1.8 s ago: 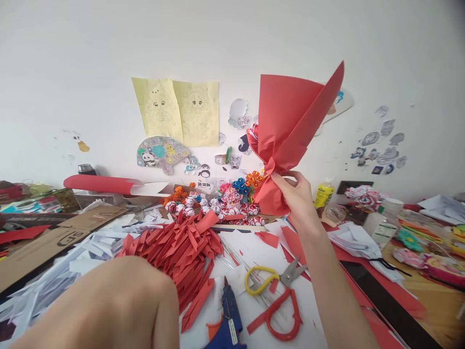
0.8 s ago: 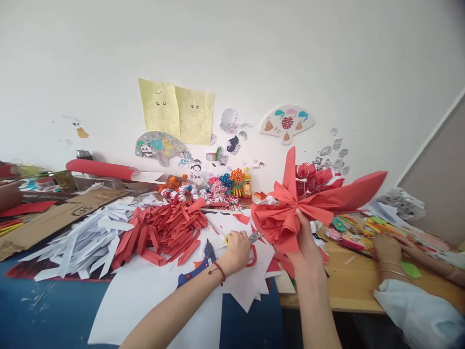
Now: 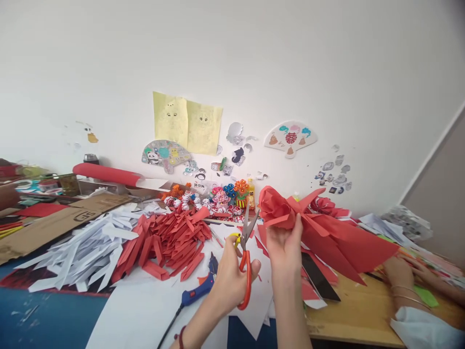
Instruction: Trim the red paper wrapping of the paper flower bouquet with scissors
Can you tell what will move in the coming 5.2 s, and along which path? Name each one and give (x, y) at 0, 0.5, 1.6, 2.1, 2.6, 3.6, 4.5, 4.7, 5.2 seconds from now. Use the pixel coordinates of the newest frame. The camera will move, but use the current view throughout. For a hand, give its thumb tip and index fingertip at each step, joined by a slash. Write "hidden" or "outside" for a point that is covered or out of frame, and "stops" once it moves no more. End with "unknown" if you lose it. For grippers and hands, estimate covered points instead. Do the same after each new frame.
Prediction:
red paper-wrapped flower bouquet: (320, 225) (307, 228) (311, 237) (312, 238) (313, 238) (310, 238) (310, 241) stops
scissors with red and yellow handles: (243, 250) (240, 253) (241, 258) (242, 259) (241, 260) (240, 258) (247, 256) stops
left hand: (254, 260)/(245, 246) (248, 254)/(243, 255) (247, 265)/(240, 258) (249, 267)/(238, 264) (250, 269)/(237, 266) (249, 265)/(242, 259) (252, 265)/(242, 261) (252, 265)/(242, 262) (254, 266)/(242, 267)
right hand: (297, 212)/(289, 207) (284, 214)/(279, 208) (289, 221)/(283, 213) (291, 222)/(285, 213) (291, 223)/(285, 214) (288, 222)/(283, 218) (288, 226)/(283, 221) stops

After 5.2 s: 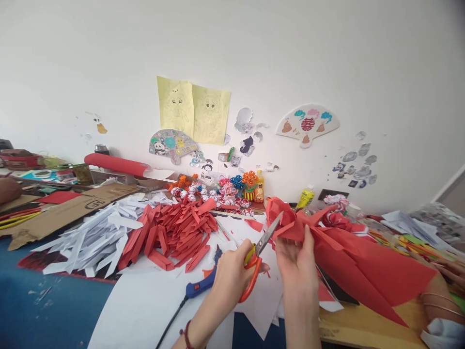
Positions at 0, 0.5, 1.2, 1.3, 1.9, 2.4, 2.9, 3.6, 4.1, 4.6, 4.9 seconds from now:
red paper-wrapped flower bouquet: (333, 242) (338, 241) (348, 209) (341, 208) (333, 235) (332, 239) (335, 245) (333, 243) (333, 242) (331, 242) (329, 241)
scissors with red and yellow handles: (255, 255) (252, 253) (256, 268) (257, 269) (258, 271) (257, 269) (256, 266) (257, 269) (257, 268) (251, 261) (254, 262)
left hand: (263, 264)/(250, 264) (262, 255)/(254, 256) (265, 269)/(263, 277) (266, 270)/(263, 274) (264, 283)/(255, 265) (262, 275)/(256, 270) (262, 270)/(255, 269) (262, 274)/(256, 269) (263, 275)/(255, 270) (254, 273)/(247, 263) (258, 276)/(251, 260)
right hand: (304, 224)/(300, 218) (309, 223)/(304, 217) (325, 209)/(320, 203) (324, 210)/(315, 205) (317, 221)/(302, 214) (313, 224)/(301, 217) (312, 227)/(300, 219) (312, 226)/(302, 218) (311, 226)/(302, 218) (311, 225)/(304, 220) (311, 225)/(301, 216)

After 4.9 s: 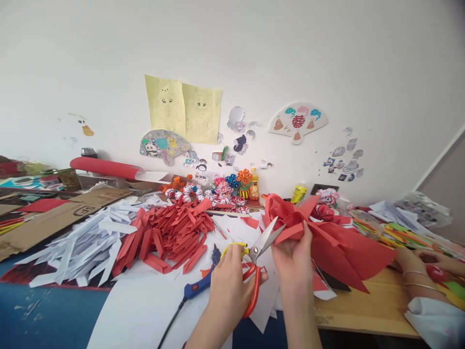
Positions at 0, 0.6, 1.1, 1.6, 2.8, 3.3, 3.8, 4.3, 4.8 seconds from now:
red paper-wrapped flower bouquet: (320, 234) (319, 235) (319, 234) (319, 233) (321, 231) (316, 229) (319, 235) (332, 241) (336, 243)
scissors with red and yellow handles: (251, 259) (251, 259) (252, 259) (252, 258) (262, 265) (260, 264) (257, 261) (257, 263) (256, 267)
left hand: (254, 272)/(247, 257) (256, 266)/(246, 260) (258, 268)/(248, 262) (258, 271)/(247, 268) (268, 272)/(259, 266) (266, 270)/(257, 268) (263, 263)/(253, 267) (264, 262)/(252, 271) (265, 267)/(256, 276)
right hand: (303, 219)/(294, 211) (301, 221)/(294, 213) (300, 222)/(294, 215) (302, 221)/(295, 216) (312, 220)/(298, 210) (309, 220)/(298, 209) (302, 222)/(288, 209) (302, 228)/(293, 216) (304, 232)/(292, 219)

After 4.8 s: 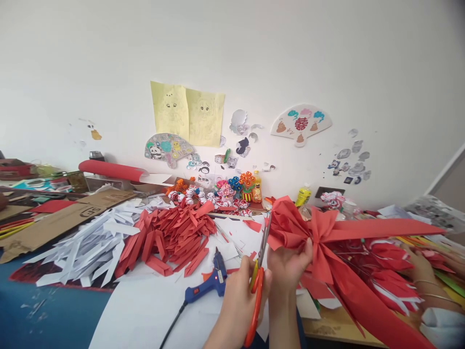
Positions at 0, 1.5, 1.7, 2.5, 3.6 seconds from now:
red paper-wrapped flower bouquet: (341, 248) (355, 256) (352, 256) (343, 255) (356, 259)
scissors with red and yellow handles: (258, 271) (268, 274) (271, 272) (267, 268) (269, 272)
left hand: (267, 271)/(258, 281) (285, 276)/(273, 288) (284, 282)/(271, 287) (273, 277)/(261, 275) (278, 284)/(262, 283)
right hand: (308, 236)/(296, 223) (318, 241)/(309, 229) unknown

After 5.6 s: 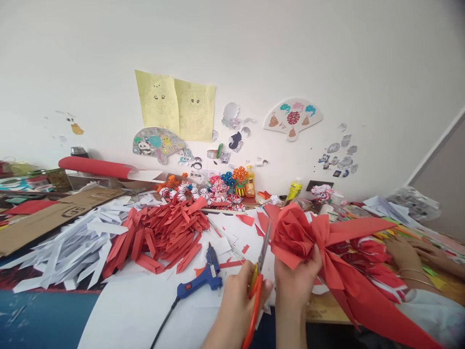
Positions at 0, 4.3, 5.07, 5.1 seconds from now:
red paper-wrapped flower bouquet: hidden (285, 197) (290, 218) (291, 218)
scissors with red and yellow handles: (259, 272) hidden (245, 254) (245, 254)

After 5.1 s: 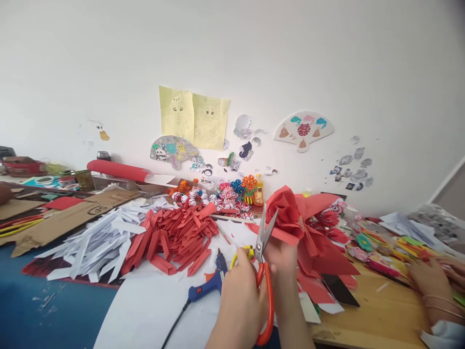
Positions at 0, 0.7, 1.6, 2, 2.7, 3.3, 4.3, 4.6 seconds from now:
red paper-wrapped flower bouquet: (304, 229) (302, 234) (304, 234) (302, 234) (305, 236) stops
scissors with red and yellow handles: (257, 261) (254, 263) (252, 264) (253, 265) (252, 266) (250, 270) (248, 261) (248, 261)
left hand: (265, 265)/(256, 265) (257, 271)/(251, 267) (256, 270)/(249, 269) (256, 274)/(249, 273) (254, 278)/(247, 270) (250, 283)/(243, 272) (250, 268)/(241, 262) (250, 270)/(241, 265)
right hand: (297, 216)/(279, 209) (295, 221)/(275, 213) (298, 221)/(279, 213) (298, 221)/(276, 213) (295, 228)/(287, 221) (298, 229)/(287, 222) (275, 239)/(281, 229) (284, 237)/(284, 229)

